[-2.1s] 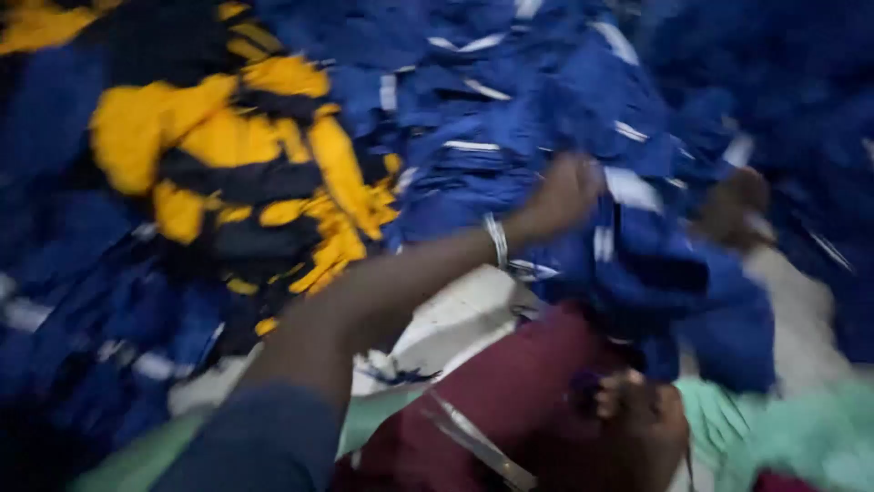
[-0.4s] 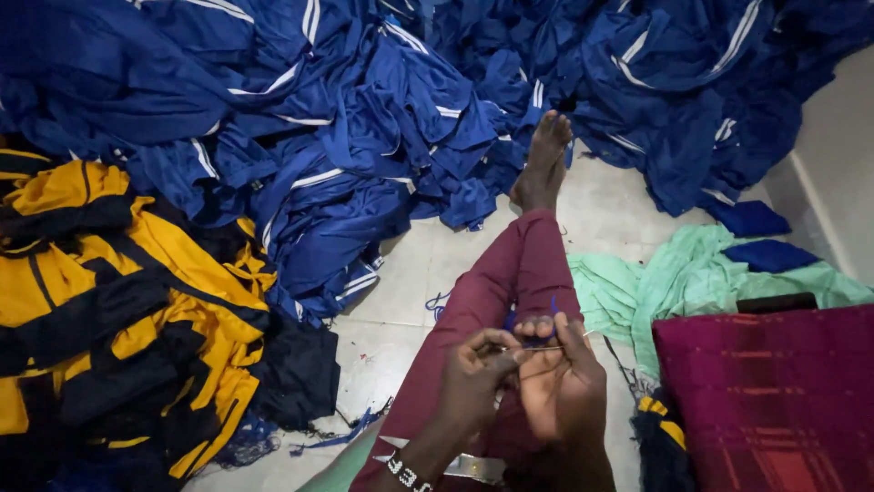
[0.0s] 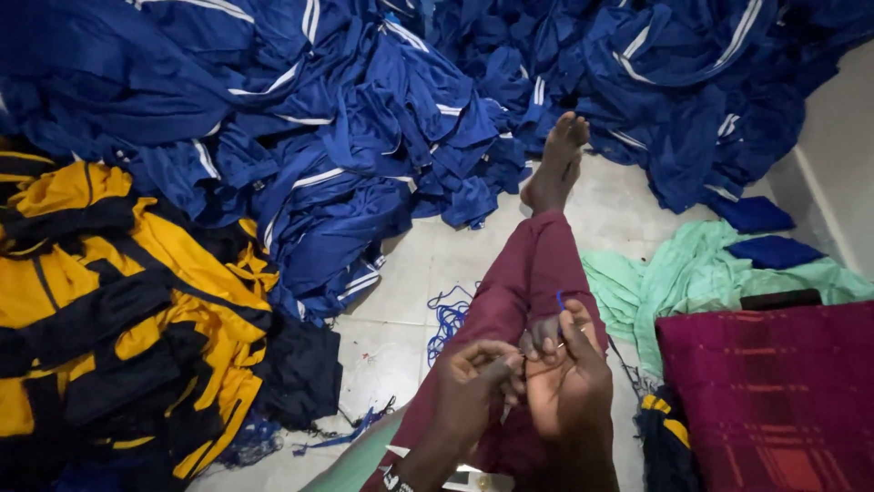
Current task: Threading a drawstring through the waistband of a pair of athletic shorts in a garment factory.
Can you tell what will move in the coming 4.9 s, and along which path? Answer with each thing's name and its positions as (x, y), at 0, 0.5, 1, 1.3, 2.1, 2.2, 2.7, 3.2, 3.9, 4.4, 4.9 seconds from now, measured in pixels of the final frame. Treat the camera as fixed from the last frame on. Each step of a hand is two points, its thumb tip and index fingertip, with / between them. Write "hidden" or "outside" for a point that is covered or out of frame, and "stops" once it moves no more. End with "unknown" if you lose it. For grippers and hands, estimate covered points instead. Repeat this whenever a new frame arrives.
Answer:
blue track pants with white stripes: (376, 116) (376, 116) (376, 116) (376, 116) (376, 116) (376, 116) (376, 116) (376, 116) (376, 116) (376, 116) (414, 88)
thin metal threading needle: (549, 347) (548, 343) hidden hidden hidden hidden hidden hidden hidden (519, 276) (516, 271)
blue drawstring cord: (560, 301) (588, 347) (606, 379) (570, 318) (557, 324) (558, 325) hidden hidden (553, 315) hidden hidden
left hand: (518, 363)/(518, 355) (495, 337)/(498, 330) (520, 351)/(522, 334) (548, 331)/(555, 319) (550, 337)/(550, 326) (550, 341)/(550, 326) (552, 343)/(560, 332) (542, 339)/(544, 314) (540, 313)/(545, 306) (464, 183)/(462, 178) (408, 129)/(404, 116)
right hand: (569, 321)/(567, 308) (615, 329)/(600, 311) (609, 346)/(606, 337) (578, 337)/(573, 326) (563, 340)/(557, 334) (563, 340)/(558, 337) (558, 345)/(553, 330) (553, 333)/(544, 332) (569, 292)/(571, 269) (551, 286)/(543, 320) (544, 290)/(540, 317)

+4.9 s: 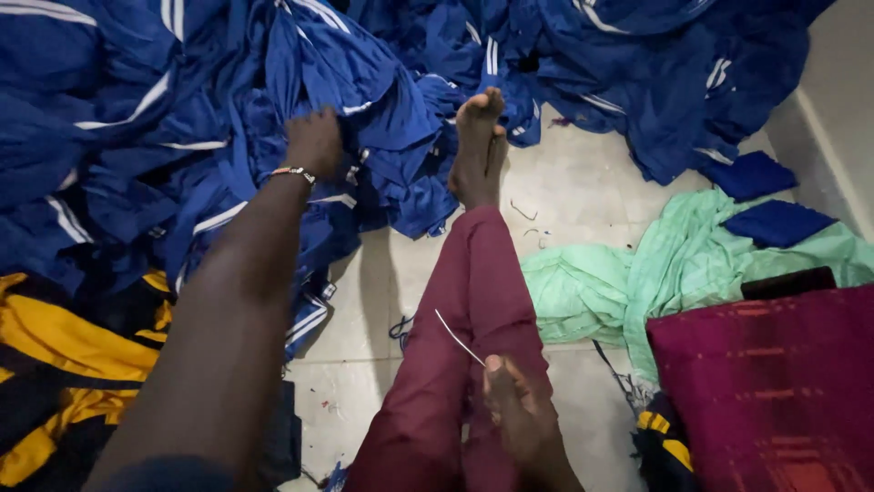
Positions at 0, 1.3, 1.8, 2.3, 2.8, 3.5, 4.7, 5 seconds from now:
blue track pants with white stripes: (328, 89) (305, 96) (264, 159) (356, 439) outside outside (418, 412) outside
thin metal threading needle: (459, 340) (467, 355) (472, 342) (549, 376) (709, 445) (705, 378) (654, 375) (644, 375)
left hand: (332, 138)/(325, 122) (298, 140)/(299, 134) (297, 216)/(286, 234) (510, 488)/(499, 465) (420, 413)/(391, 424) (345, 457)/(274, 474) (343, 383)/(340, 357) outside/(465, 414)
right hand: (495, 366)/(492, 401) (459, 138)/(467, 114) (509, 368)/(504, 398) (544, 425)/(591, 453) outside/(670, 462) (704, 434)/(753, 487) (513, 447)/(527, 425) (624, 443)/(645, 458)

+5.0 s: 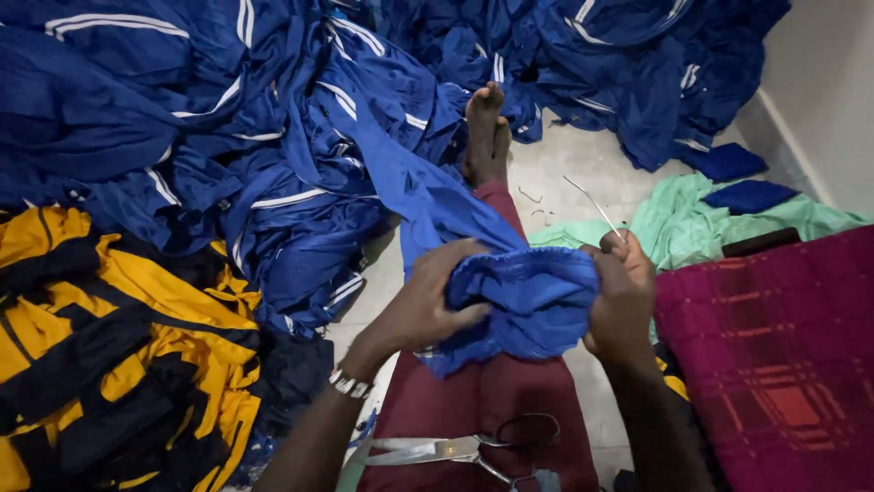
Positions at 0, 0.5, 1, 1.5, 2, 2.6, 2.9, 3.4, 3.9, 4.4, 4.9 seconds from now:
blue track pants with white stripes: (492, 280) (465, 251) (453, 247) (448, 242) (444, 245) (445, 248) (460, 253) (459, 251) (501, 348) (530, 315) (526, 325)
thin metal threading needle: (594, 205) (621, 203) (585, 277) (569, 279) (577, 276) hidden hidden hidden hidden hidden hidden
left hand: (479, 316)/(479, 252) (517, 303)/(554, 279) (524, 301)/(550, 263) (526, 303)/(547, 265) (527, 320)/(553, 270) (523, 281)/(553, 267) (516, 314)/(525, 270) (522, 293)/(528, 280) (506, 272)/(509, 247) (498, 293)/(524, 259) (533, 277)/(527, 276)
right hand: (586, 256)/(598, 260) (618, 221)/(629, 244) (642, 291)/(653, 331) (613, 274)/(631, 332) (616, 272)/(615, 323) (543, 287)/(563, 283) (536, 291)/(537, 279) (537, 304)/(551, 272) (578, 354)/(587, 352) (603, 252)/(618, 264) (574, 257)/(573, 246)

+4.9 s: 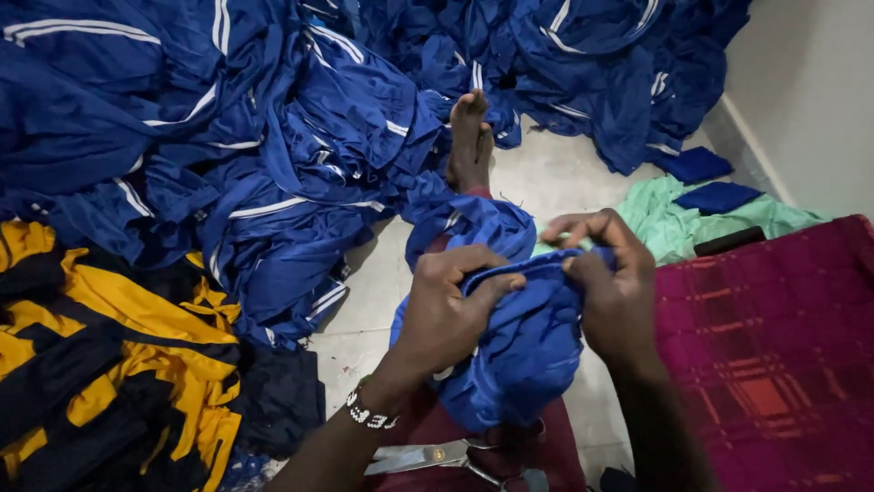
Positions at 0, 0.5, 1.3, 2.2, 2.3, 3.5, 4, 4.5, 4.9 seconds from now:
blue track pants with white stripes: (516, 328) (518, 326) (517, 332) (510, 329) (506, 316) (498, 309) (493, 326) (489, 331) (499, 316)
left hand: (522, 280)/(516, 280) (505, 286)/(500, 273) (501, 296)/(507, 283) (484, 284)/(473, 312) (460, 273)/(451, 300) (458, 299)/(483, 272) (484, 295)/(483, 282) (497, 303)/(491, 308) (457, 320)/(487, 298)
right hand: (561, 259)/(559, 248) (534, 259)/(534, 273) (555, 267)/(555, 272) (579, 283)/(589, 300) (615, 280)/(612, 289) (571, 274)/(570, 283) (513, 284)/(516, 278) (483, 301)/(500, 261) (544, 279)/(544, 275)

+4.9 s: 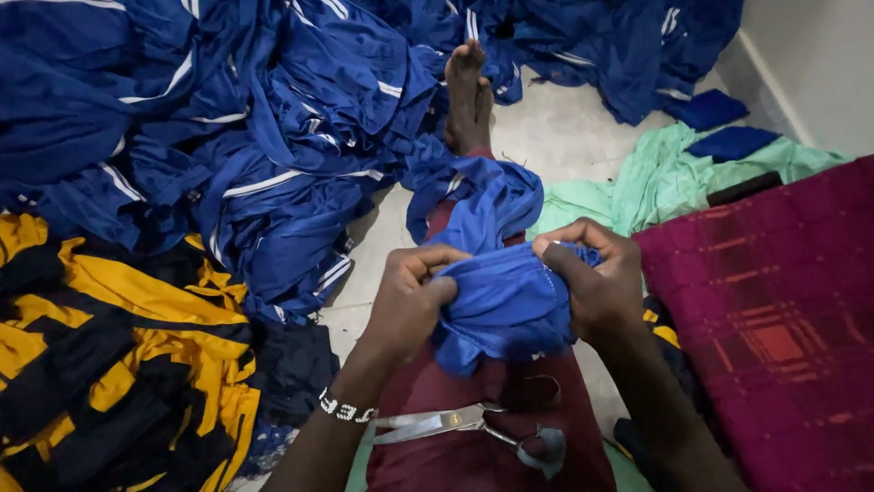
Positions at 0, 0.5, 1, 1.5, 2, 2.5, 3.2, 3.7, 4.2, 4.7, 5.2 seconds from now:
blue track pants with white stripes: (494, 287) (485, 240) (511, 280) (516, 282) (513, 281) (524, 287) (520, 295) (492, 234) (528, 281) (511, 263) (516, 283)
left hand: (451, 293)/(481, 268) (492, 283)/(503, 281) (470, 266)/(463, 296) (492, 264)/(493, 257) (464, 278)/(485, 256) (509, 271)/(511, 267) (512, 278)/(510, 266) (545, 276)/(527, 274) (469, 263)/(480, 275) (391, 268)/(416, 230) (507, 248)/(511, 224)
right hand: (540, 245)/(539, 241) (501, 246)/(502, 267) (598, 235)/(591, 252) (536, 243)/(551, 238) (552, 262)/(557, 251) (556, 242)/(553, 233) (545, 261)/(546, 232) (535, 241)/(519, 250) (662, 204)/(654, 212) (579, 229)/(594, 224) (559, 220)/(566, 224)

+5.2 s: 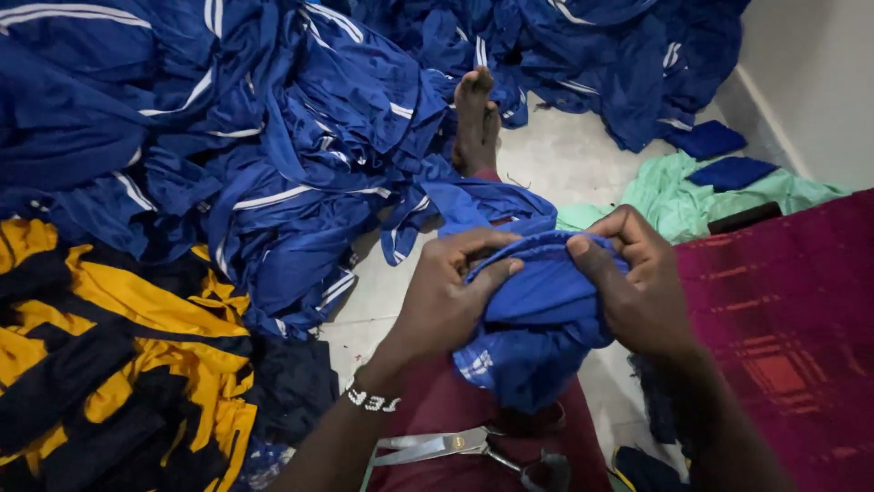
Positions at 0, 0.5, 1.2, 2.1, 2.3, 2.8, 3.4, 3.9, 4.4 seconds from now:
blue track pants with white stripes: (526, 301) (533, 306) (528, 306) (524, 261) (508, 264) (511, 306) (504, 301) (503, 293) (489, 281)
left hand: (518, 266)/(522, 243) (507, 279)/(525, 254) (517, 287)/(524, 276) (412, 289)/(423, 241) (380, 291)/(383, 259) (508, 299)/(507, 237) (494, 294)/(510, 269) (509, 301)/(515, 300) (521, 291)/(496, 317)
right hand: (569, 240)/(575, 245) (546, 253)/(551, 247) (579, 255)/(580, 260) (659, 214)/(661, 224) (646, 207)/(648, 216) (559, 249)/(563, 248) (498, 281)/(503, 252) (526, 275)/(534, 275) (572, 254)/(499, 275)

